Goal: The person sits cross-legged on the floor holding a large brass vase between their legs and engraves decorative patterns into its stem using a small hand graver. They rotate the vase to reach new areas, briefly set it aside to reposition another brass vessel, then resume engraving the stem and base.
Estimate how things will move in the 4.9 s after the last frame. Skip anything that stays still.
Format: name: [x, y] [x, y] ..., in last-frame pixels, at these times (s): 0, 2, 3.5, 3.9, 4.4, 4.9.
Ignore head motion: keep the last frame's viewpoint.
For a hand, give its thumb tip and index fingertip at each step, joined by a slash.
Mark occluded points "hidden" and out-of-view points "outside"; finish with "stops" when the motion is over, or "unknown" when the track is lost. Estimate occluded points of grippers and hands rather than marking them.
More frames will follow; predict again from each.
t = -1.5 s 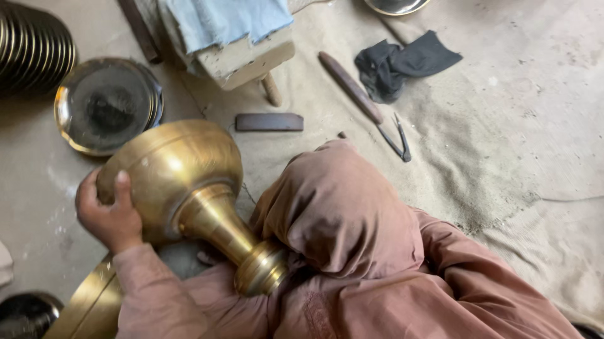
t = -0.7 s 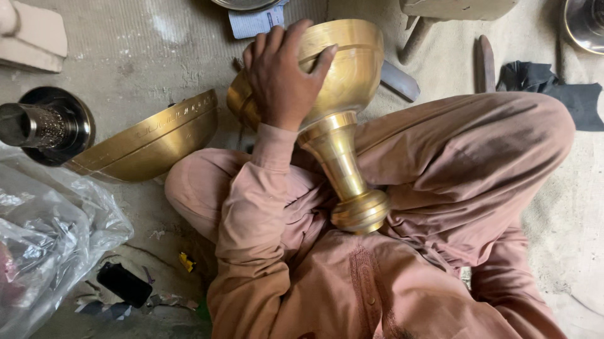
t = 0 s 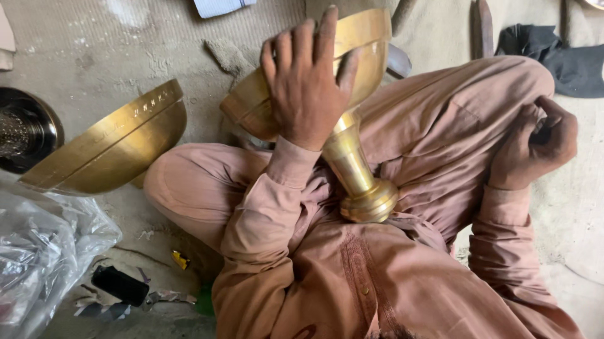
large brass vase: [332, 108] [306, 119] stops
brass vase with engraved rim: [115, 151] hidden [84, 148] [85, 149] [85, 132] [83, 140]

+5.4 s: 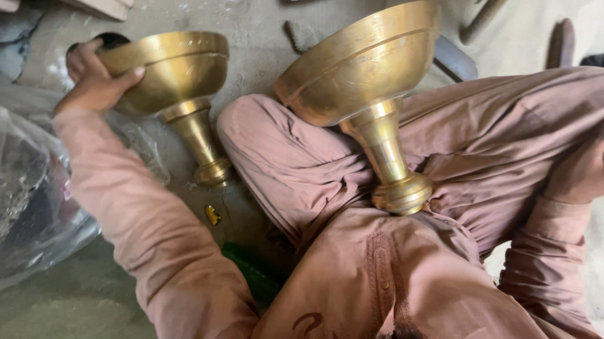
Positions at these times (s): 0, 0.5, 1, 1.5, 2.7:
large brass vase: [368, 96] [368, 96] [388, 91] [412, 89] [394, 93]
brass vase with engraved rim: [177, 92] [196, 93] stops
small red-handled graver: hidden hidden outside [506, 180] [438, 181]
left hand: [147, 72]/[95, 37] [214, 93]/[177, 54] [399, 65]/[388, 4] [467, 31]/outside [439, 33]/outside
right hand: outside outside outside [493, 174]/[490, 165] [425, 174]/[432, 171]

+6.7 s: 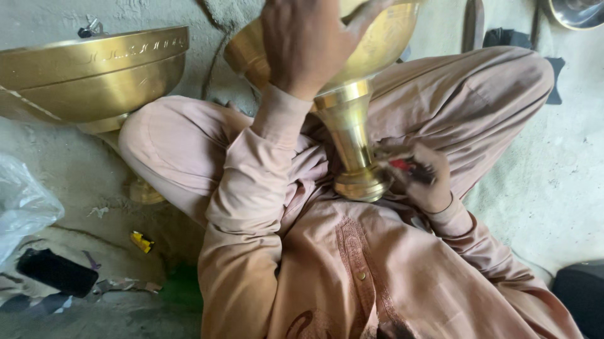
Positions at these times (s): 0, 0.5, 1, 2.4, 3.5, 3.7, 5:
large brass vase: hidden [349, 78] [347, 79] [347, 79] [342, 77] [339, 78] [328, 79]
small red-handled graver: [404, 166] [398, 147] [376, 163] [378, 160] [383, 163] [384, 164] [388, 148]
right hand: [386, 165]/[385, 156] [385, 150]/[388, 144] [364, 158]/[365, 154] [372, 164]/[372, 155] [372, 167]/[372, 161] [373, 168]/[373, 162] [376, 151]/[378, 149]

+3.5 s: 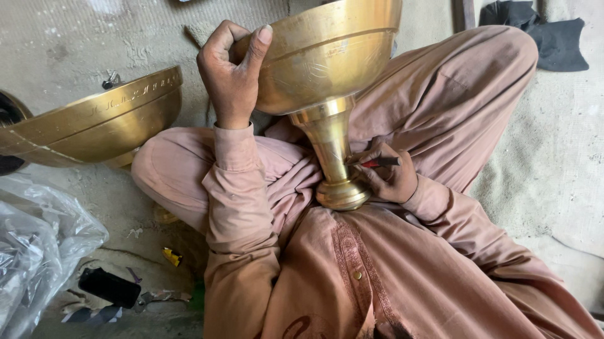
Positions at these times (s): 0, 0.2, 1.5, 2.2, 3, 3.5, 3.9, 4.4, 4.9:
large brass vase: [319, 87] [316, 88] [308, 91] [311, 89] [312, 52] [288, 76] [283, 93] [284, 96] [292, 99]
small red-handled graver: [374, 163] [374, 164] [377, 147] [382, 144] [424, 133] [411, 136] [399, 141] [383, 143] [377, 155]
left hand: [265, 29]/[247, 57] [261, 31]/[245, 59] [463, 320]/[496, 291] [319, 54]/[280, 22] outside [235, 36]/[205, 40] [217, 93]/[195, 93] [278, 43]/[247, 28] [267, 69]/[235, 68]
right hand: [363, 169]/[363, 162] [364, 170]/[363, 164] [365, 152]/[368, 150] [368, 148]/[372, 144] [405, 126]/[412, 124] [393, 135]/[402, 129] [382, 140]/[390, 132] [371, 144]/[374, 136] [363, 156]/[365, 149]

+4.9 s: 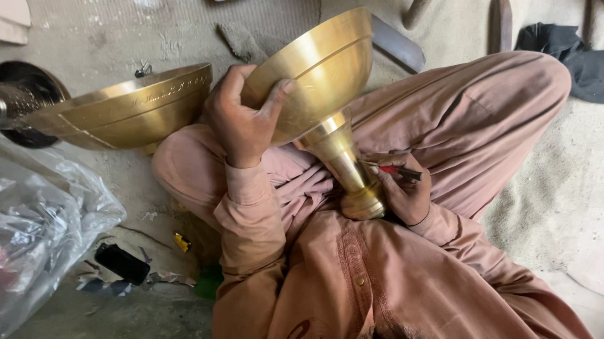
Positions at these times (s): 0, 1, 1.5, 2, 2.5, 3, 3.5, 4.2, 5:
large brass vase: [313, 105] [313, 107] [314, 109] [313, 110] [319, 106] [336, 98] [340, 95] [338, 100] [334, 102]
small red-handled graver: [392, 170] [383, 173] [379, 185] [380, 199] [389, 200] [408, 164] [374, 173] [377, 163] [383, 167]
left hand: [292, 79]/[262, 74] [302, 78]/[268, 72] [301, 76]/[267, 71] [302, 78]/[268, 71] [337, 50]/[299, 33] [312, 56]/[290, 55] [320, 61]/[287, 43] [316, 66]/[284, 41] [302, 72]/[276, 59]
right hand: [377, 169]/[380, 163] [369, 171]/[377, 170] [367, 186]/[369, 183] [367, 202]/[362, 192] [376, 198]/[375, 191] [394, 166]/[397, 159] [366, 166]/[360, 163] [380, 169]/[378, 159] [380, 174]/[374, 165]

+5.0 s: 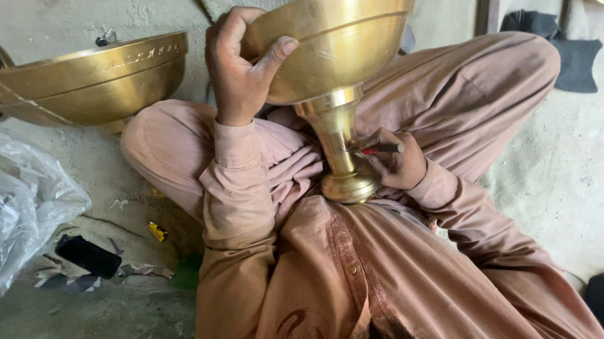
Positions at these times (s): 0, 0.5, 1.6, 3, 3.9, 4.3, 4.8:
large brass vase: [326, 80] [327, 81] [332, 76] [311, 88] [311, 89] [324, 86] [325, 82]
small red-handled graver: [375, 150] [374, 152] [374, 188] [371, 164] [367, 191] [394, 166] [370, 163]
left hand: [299, 41]/[268, 25] [288, 45]/[260, 30] [352, 19]/outside [214, 47]/[215, 80] [230, 32]/[234, 45] [296, 25]/[272, 49] [279, 19]/[255, 45]
right hand: [371, 157]/[365, 148] [368, 158]/[365, 150] [361, 187]/[359, 183] [354, 165]/[361, 162] [356, 191]/[356, 182] [386, 166]/[384, 157] [359, 153]/[357, 152]

